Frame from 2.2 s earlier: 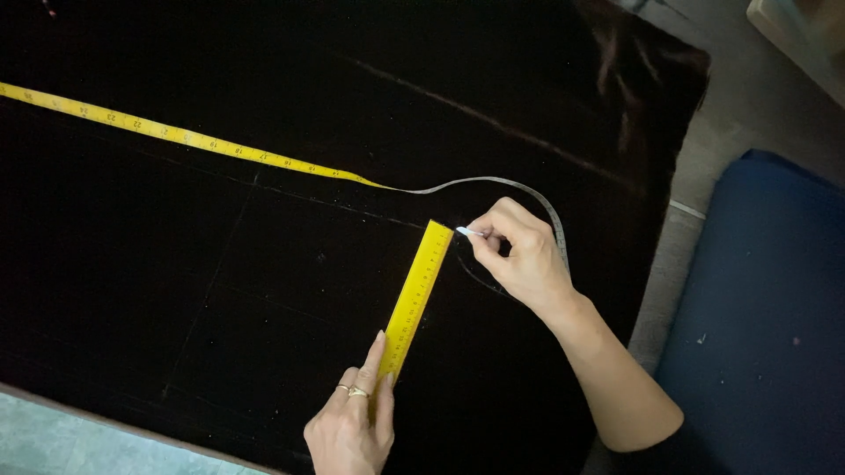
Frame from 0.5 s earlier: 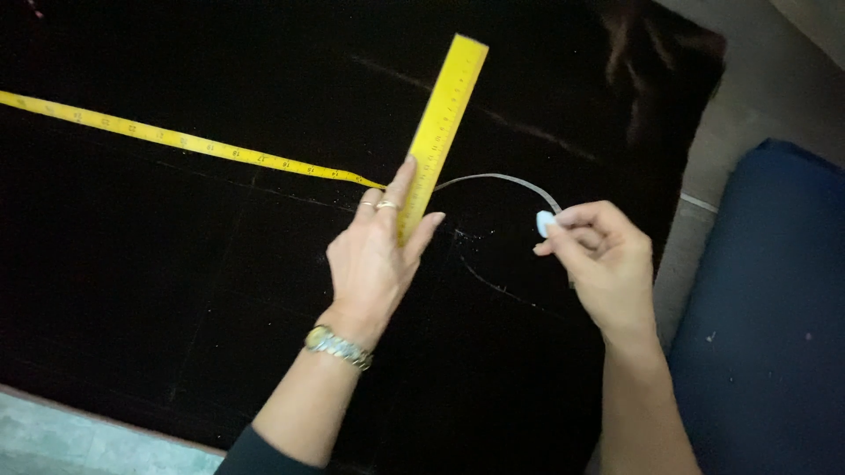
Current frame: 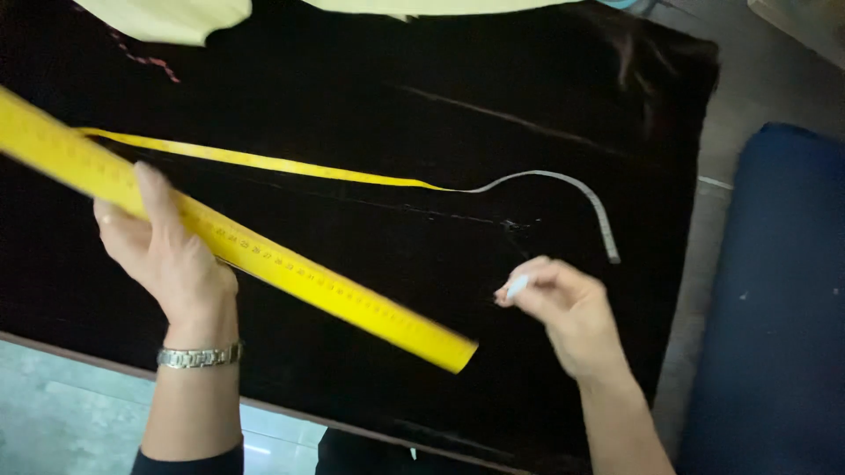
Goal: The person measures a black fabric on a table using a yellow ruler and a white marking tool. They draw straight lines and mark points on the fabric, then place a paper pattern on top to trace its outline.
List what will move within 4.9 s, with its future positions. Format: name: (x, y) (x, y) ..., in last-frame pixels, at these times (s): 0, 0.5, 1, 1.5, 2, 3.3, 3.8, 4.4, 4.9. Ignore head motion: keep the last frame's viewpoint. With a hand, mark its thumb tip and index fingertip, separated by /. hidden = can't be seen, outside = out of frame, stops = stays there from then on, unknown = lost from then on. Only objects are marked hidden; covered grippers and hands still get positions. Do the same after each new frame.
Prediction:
yellow ruler: (211, 231) (140, 255) (273, 244) (293, 222) (299, 234) (299, 255) (299, 254) (300, 252) (288, 252)
white tailor's chalk: (516, 286) (402, 312) (516, 278) (524, 262) (522, 274) (526, 299) (514, 299) (462, 293) (462, 296)
yellow and white measuring tape: (211, 153) (211, 153) (211, 153) (211, 153) (211, 153) (211, 153) (211, 153) (211, 153) (195, 166)
left hand: (145, 164)/(146, 196) (105, 225)/(110, 233) (108, 210)/(92, 206) (121, 194)/(121, 189) (121, 199)/(123, 198) (124, 211)/(129, 212) (123, 204)/(125, 209) (145, 203)/(144, 203) (127, 155)/(121, 137)
right hand: (513, 294)/(514, 290) (399, 318)/(394, 312) (514, 281)/(519, 276) (525, 264)/(530, 263) (519, 278)/(524, 276) (526, 302)/(531, 301) (512, 299)/(510, 304) (477, 281)/(474, 286) (504, 201)/(491, 182)

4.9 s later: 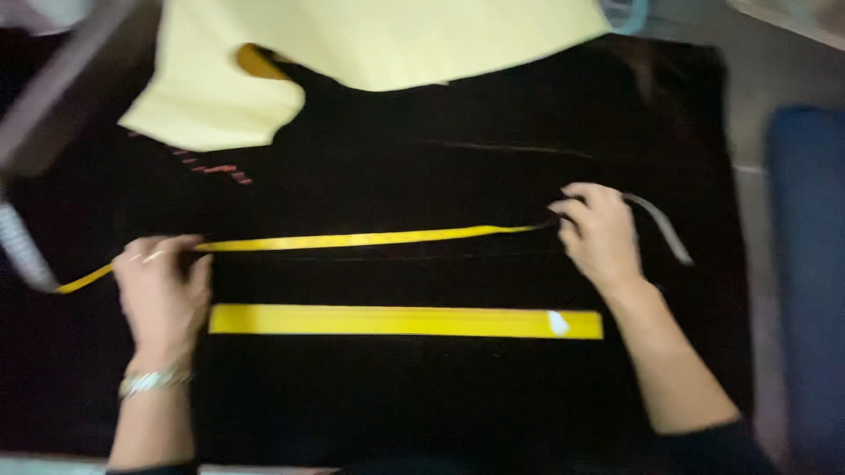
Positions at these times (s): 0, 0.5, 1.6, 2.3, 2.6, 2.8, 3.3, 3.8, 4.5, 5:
yellow and white measuring tape: (231, 245) (216, 250) (228, 262) (228, 262) (228, 262) (228, 262) (228, 262) (254, 260) (232, 254) (244, 253)
left hand: (204, 258)/(196, 242) (168, 261)/(165, 260) (465, 280)/(469, 229) (384, 236)/(381, 187) (360, 218)/(353, 168) (418, 249)/(425, 199) (374, 227)/(372, 177) (246, 238)/(230, 200) (324, 246)/(317, 197) (221, 223)/(211, 181)
right hand: (570, 224)/(554, 209) (581, 250)/(591, 250) (484, 268)/(491, 225) (470, 264)/(478, 225) (471, 257)/(480, 216) (445, 250)/(450, 207) (531, 241)/(545, 203) (602, 277)/(604, 259) (523, 231)/(538, 193) (519, 235)/(536, 198)

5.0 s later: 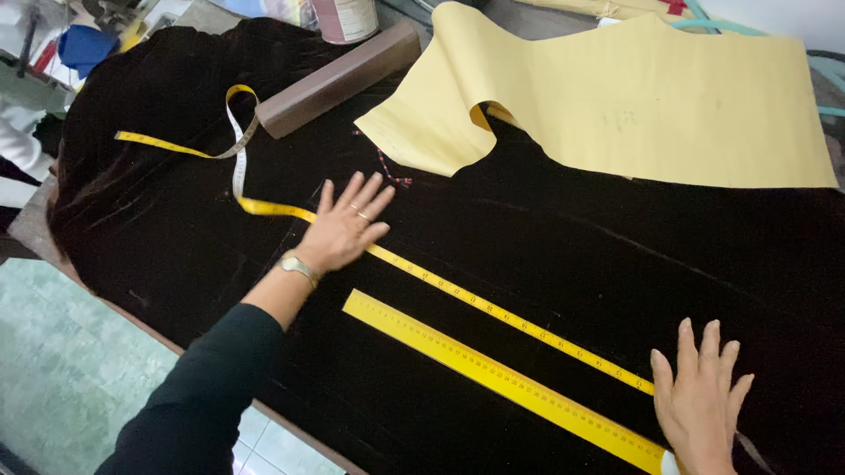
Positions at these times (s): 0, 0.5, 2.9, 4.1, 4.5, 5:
white tailor's chalk: (669, 463) (669, 463) (669, 463) (674, 453) (684, 433) (714, 431)
yellow and white measuring tape: (383, 253) (359, 243) (377, 248) (402, 262) (402, 262) (394, 261)
left hand: (386, 225)/(393, 188) (362, 204)/(366, 169) (308, 226)/(307, 220) (428, 344)/(436, 319) (508, 329)/(510, 315) (572, 353)/(567, 342)
right hand: (656, 353)/(688, 323) (659, 354)/(688, 324) (707, 424)/(716, 412) (671, 460)/(676, 455) (677, 444)/(683, 431) (702, 435)/(714, 426)

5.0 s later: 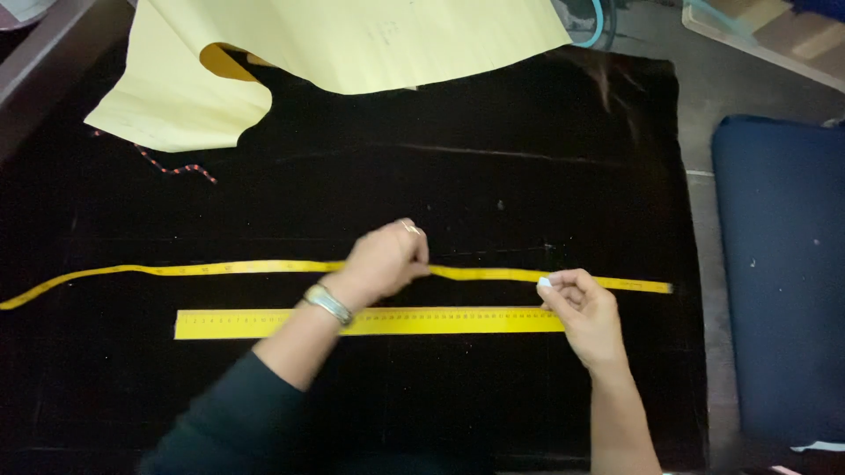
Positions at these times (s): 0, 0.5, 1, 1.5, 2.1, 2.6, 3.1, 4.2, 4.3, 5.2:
yellow ruler: (376, 322) (376, 322) (384, 318) (398, 262) (377, 255) (369, 252) (366, 253) (377, 254) (377, 255) (385, 258)
white tailor's chalk: (545, 284) (576, 304) (582, 313) (603, 276) (571, 266) (569, 266) (566, 265) (567, 267) (570, 269) (581, 271)
yellow and white measuring tape: (198, 269) (178, 183) (188, 209) stops
left hand: (425, 275)/(417, 268) (166, 199)/(151, 201) (185, 318)/(183, 332) (199, 250)/(194, 263) (177, 249)/(171, 259) (169, 252)/(165, 263) (163, 251)/(159, 265) (180, 259)/(181, 263) stops
right hand: (540, 291)/(547, 279) (575, 305)/(574, 304) (583, 308)/(581, 310) (605, 269)/(599, 273) (569, 262)/(569, 263) (567, 262)/(566, 266) (567, 260)/(564, 264) (569, 262)/(574, 267) (571, 256)/(574, 269) (582, 261)/(573, 270)

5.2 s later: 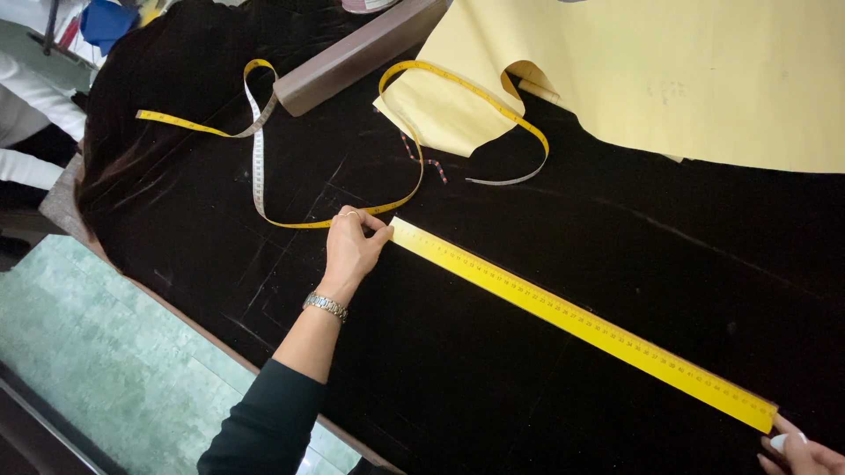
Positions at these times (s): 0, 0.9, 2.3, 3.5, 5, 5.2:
yellow ruler: (557, 311) (545, 302) (546, 301) (559, 312) (544, 304) (540, 299)
white tailor's chalk: (784, 442) (784, 438) (790, 440) (438, 228) (698, 398) (740, 422)
left hand: (389, 228)/(388, 234) (405, 251)/(402, 238) (425, 312)/(451, 247) (449, 322)/(465, 259) (439, 315)/(463, 257) (434, 312)/(457, 250)
right hand: (792, 431)/(769, 433) (789, 438)/(791, 440) (799, 435)/(790, 436) (445, 230)/(438, 222) (705, 409)/(701, 402) (745, 433)/(745, 423)

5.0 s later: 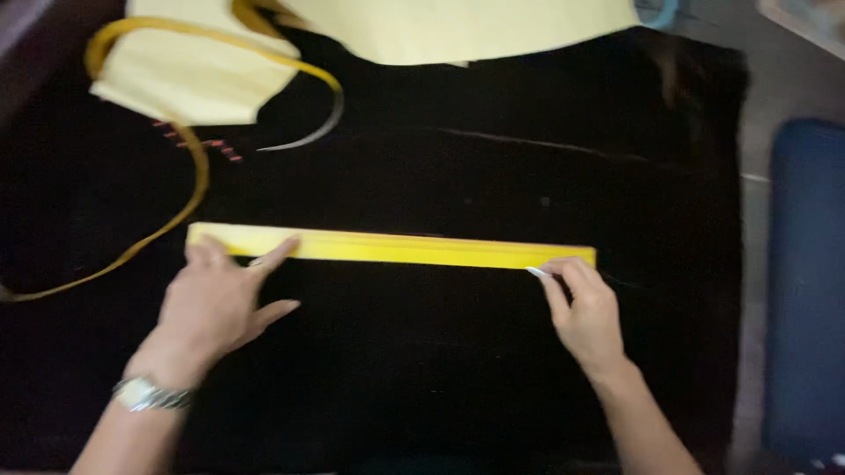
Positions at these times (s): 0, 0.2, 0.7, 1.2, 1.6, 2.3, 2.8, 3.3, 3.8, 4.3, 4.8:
white tailor's chalk: (537, 272) (568, 276) (585, 266) (601, 263) (601, 266) (534, 269) (535, 266) (365, 224) (343, 222) (394, 230) (548, 241)
left hand: (295, 308)/(296, 237) (290, 307)/(287, 232) (283, 309)/(282, 229) (278, 310)/(277, 232) (279, 314)/(279, 234) (297, 309)/(296, 238) (411, 318)/(403, 248) (413, 326)/(406, 255) (413, 329)/(387, 261) (413, 329)/(415, 250) (409, 330)/(419, 248)
right hand: (544, 278)/(540, 274) (573, 283)/(571, 276) (586, 270)/(585, 266) (604, 265)/(601, 262) (603, 267)/(599, 264) (536, 271)/(538, 272) (536, 272)/(538, 271) (374, 224)/(371, 222) (349, 220)/(348, 225) (406, 232)/(399, 233) (557, 248)/(549, 234)

